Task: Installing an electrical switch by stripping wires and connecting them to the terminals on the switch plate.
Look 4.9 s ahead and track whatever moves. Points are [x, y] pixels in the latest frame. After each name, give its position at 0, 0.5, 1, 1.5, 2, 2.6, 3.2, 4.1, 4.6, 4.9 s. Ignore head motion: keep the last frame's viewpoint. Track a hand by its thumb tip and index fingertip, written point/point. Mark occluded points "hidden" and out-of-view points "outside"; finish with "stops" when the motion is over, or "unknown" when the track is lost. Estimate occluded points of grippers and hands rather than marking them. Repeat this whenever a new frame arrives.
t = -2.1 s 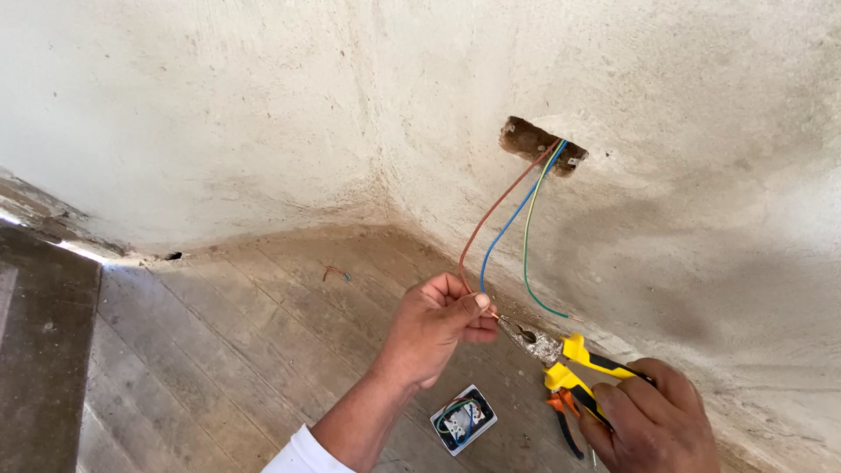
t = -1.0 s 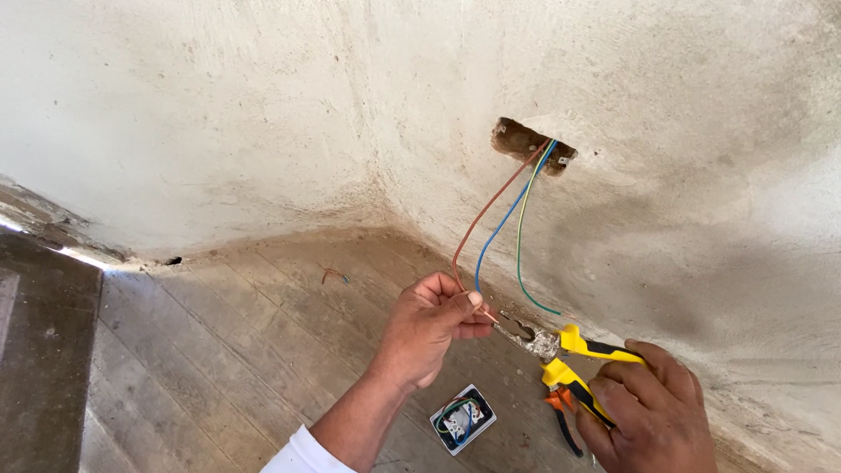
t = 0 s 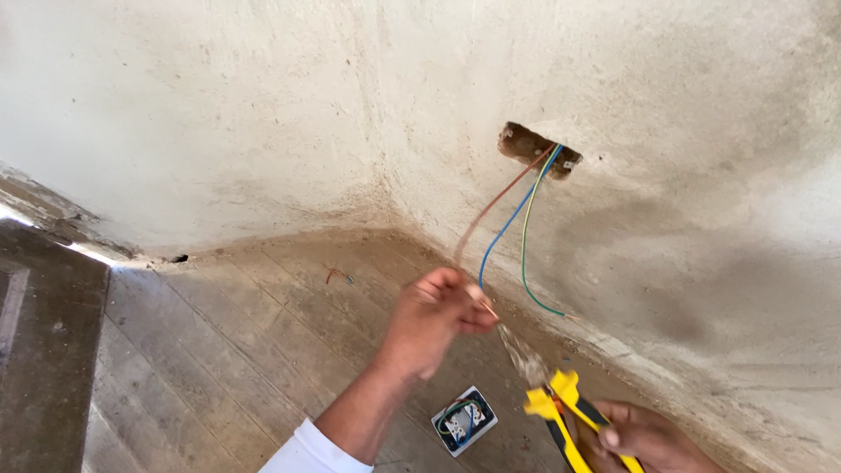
yellow and black pliers: [553, 398] [576, 370] [578, 369] [560, 394] [564, 377] [572, 370] [554, 393] [528, 397] [527, 413] [527, 413]
orange and black wire cutters: [567, 409] [567, 409] [567, 409] [567, 409] [567, 409] [567, 409] [567, 409] [567, 409] [563, 405] [567, 391]
brown wire: [482, 214] [491, 217] [493, 219] [496, 221] [486, 218] [490, 217] [490, 216] [508, 227] [499, 232] [498, 226]
left hand: [475, 293]/[473, 292] [482, 292]/[471, 299] [487, 298]/[473, 306] [489, 301]/[484, 307] [483, 295]/[474, 300] [485, 296]/[475, 303] [487, 295]/[478, 302] [509, 316]/[500, 322] [505, 320]/[496, 327] [503, 320]/[493, 323]
right hand: [603, 438]/[603, 444] [582, 426]/[594, 408] [594, 421]/[599, 402] [582, 456]/[585, 447] [571, 443]/[580, 419] [584, 424]/[595, 405] [591, 450]/[567, 431] [522, 430]/[529, 425] [559, 432]/[560, 416] [555, 412]/[570, 409]

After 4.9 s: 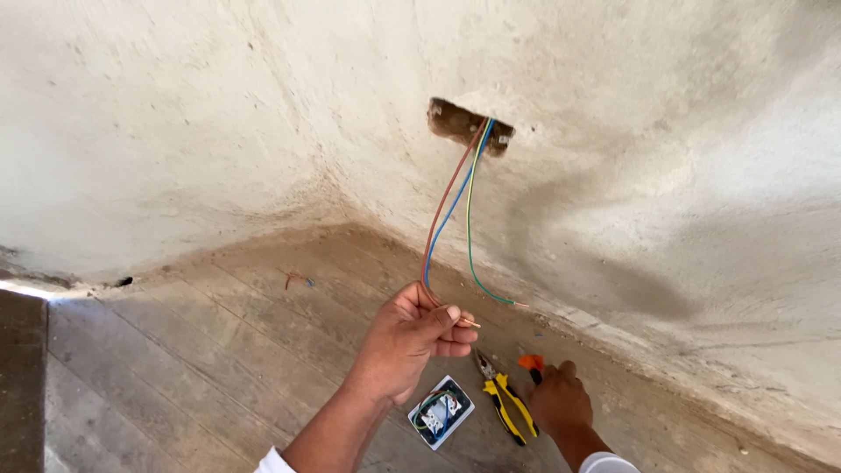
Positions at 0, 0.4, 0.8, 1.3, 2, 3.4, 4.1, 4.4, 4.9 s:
yellow and black pliers: [499, 392] [499, 392] [499, 392] [499, 392] [498, 381] [566, 371] [564, 375] [564, 376] [561, 369]
orange and black wire cutters: [534, 367] [516, 380] [518, 369] [534, 389] [540, 403] stops
right hand: [530, 385]/[544, 379] [535, 408]/[529, 412] [527, 418]/[548, 425] [541, 404]/[555, 405] [502, 409]/[507, 396] [584, 404]/[608, 404] [590, 399]/[616, 403] [592, 398]/[615, 400] [599, 412]/[612, 409]

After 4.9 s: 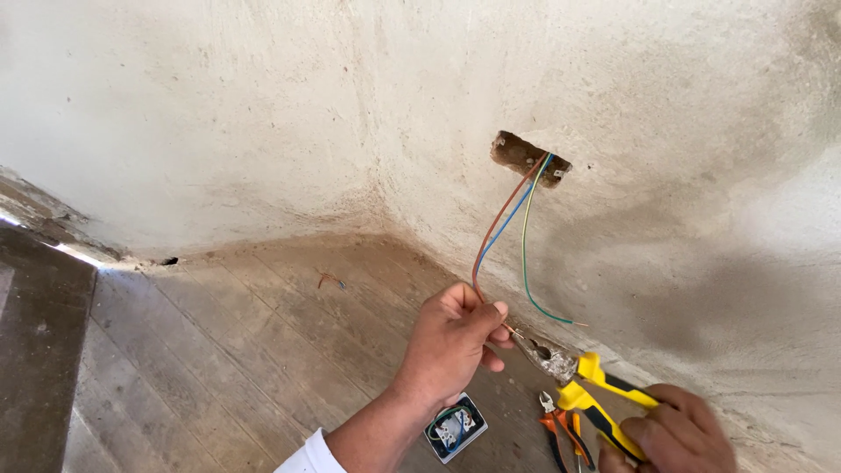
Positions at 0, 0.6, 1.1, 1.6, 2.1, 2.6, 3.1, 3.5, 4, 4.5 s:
yellow and black pliers: [583, 384] [585, 419] [603, 401] [602, 402] [579, 419] [526, 412] [513, 421] stops
orange and black wire cutters: [556, 423] [556, 423] [556, 423] [556, 423] [556, 423] [556, 423] [556, 413] [554, 408] [554, 362] [562, 363]
left hand: [500, 309]/[489, 319] [508, 317]/[501, 322] [510, 315]/[500, 326] [510, 320]/[497, 329] [505, 319]/[498, 322] [511, 319]/[504, 323] [509, 325]/[504, 327] [504, 315]/[495, 321] [511, 315]/[501, 315] [509, 310]/[504, 314]
right hand: [613, 435]/[625, 434] [612, 462]/[622, 461] [618, 440]/[633, 446] [611, 448]/[635, 446] outside/[609, 455] [530, 434]/[534, 432] [530, 444]/[536, 430] [551, 433]/[561, 433] [550, 413]/[545, 418] [543, 431]/[537, 410]

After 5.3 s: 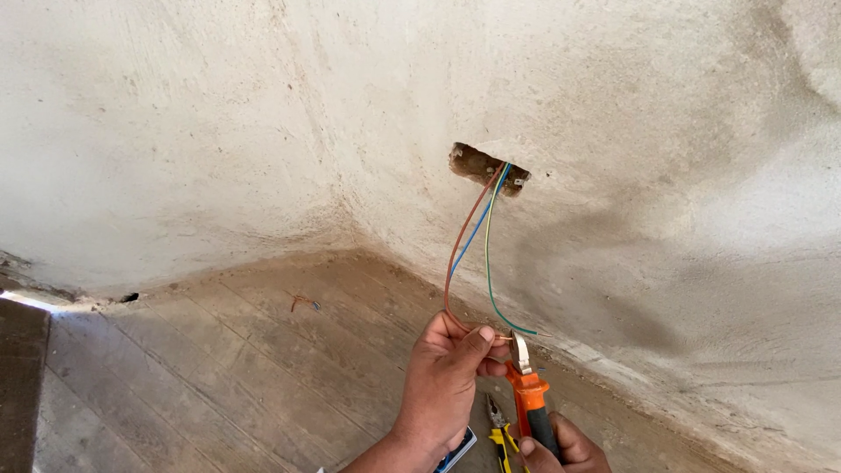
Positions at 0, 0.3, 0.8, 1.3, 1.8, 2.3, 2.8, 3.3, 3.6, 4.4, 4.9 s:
orange and black wire cutters: [528, 388] [534, 388] [533, 394] [531, 393] [527, 390] [531, 392] [535, 412] [527, 438] [544, 412] [559, 415] [528, 430]
left hand: [484, 333]/[480, 333] [483, 340]/[464, 348] [504, 349]/[509, 338] [509, 353]/[510, 341] [498, 343]/[502, 342] [501, 354]/[503, 345] [501, 360]/[498, 353] [496, 369]/[498, 352] [484, 357]/[496, 346] [450, 329]/[435, 309] [413, 323]/[420, 318]
right hand: [525, 444]/[519, 433] [532, 441]/[528, 431] [532, 448]/[526, 433] [522, 453]/[520, 433] [528, 452]/[521, 435] [516, 447]/[506, 412] [509, 442]/[501, 409] [532, 460]/[520, 440] [541, 427]/[544, 426] [549, 416]/[566, 421] [529, 418]/[539, 404]

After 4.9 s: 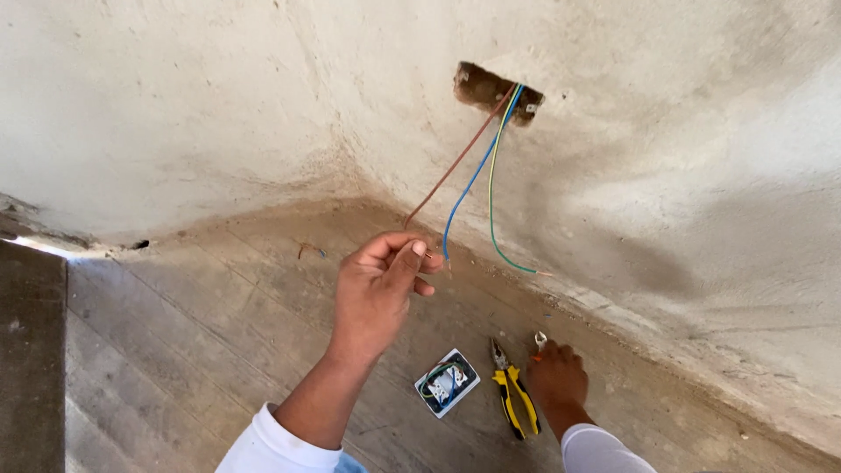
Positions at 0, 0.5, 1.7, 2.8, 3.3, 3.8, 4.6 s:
orange and black wire cutters: [539, 355] [517, 371] stops
white switch plate with short wires: [447, 382] [447, 382] [432, 377] [450, 333] [441, 318] [468, 276] [500, 202]
brown wire: [451, 169] [451, 164] [457, 182] [471, 175] [473, 171] [484, 171] [443, 163]
left hand: [419, 248]/[427, 246] [415, 249]/[406, 228] [450, 273]/[451, 277] [468, 290]/[473, 292] [467, 295]/[468, 286] [479, 301]/[475, 294] [414, 247]/[419, 242]
right hand: [537, 363]/[548, 350] [481, 383]/[466, 340] [471, 385]/[457, 343] [515, 369]/[513, 307] [503, 348]/[517, 282] [502, 339]/[518, 271] [490, 345]/[509, 277]

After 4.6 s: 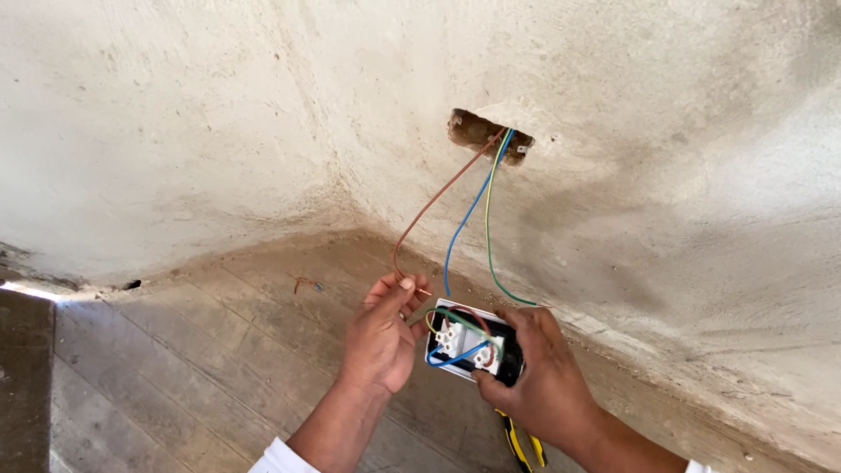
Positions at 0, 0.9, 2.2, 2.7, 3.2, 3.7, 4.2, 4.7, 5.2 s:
white switch plate with short wires: [470, 344] [473, 371] [475, 356] [480, 355] [482, 326] [495, 325] [491, 322] stops
brown wire: [431, 202] [435, 203] [441, 198] [442, 202] [437, 198] [450, 206] stops
left hand: [406, 283]/[411, 278] [412, 284]/[415, 280] [420, 283]/[423, 279] [427, 282]/[427, 283] [438, 292]/[439, 285] [466, 316]/[461, 313] [472, 321]/[458, 325] stops
right hand: [484, 377]/[499, 310] [454, 447]/[490, 344] [462, 422]/[511, 346] [495, 388]/[517, 346] [500, 356]/[517, 347] [498, 349]/[513, 346] stops

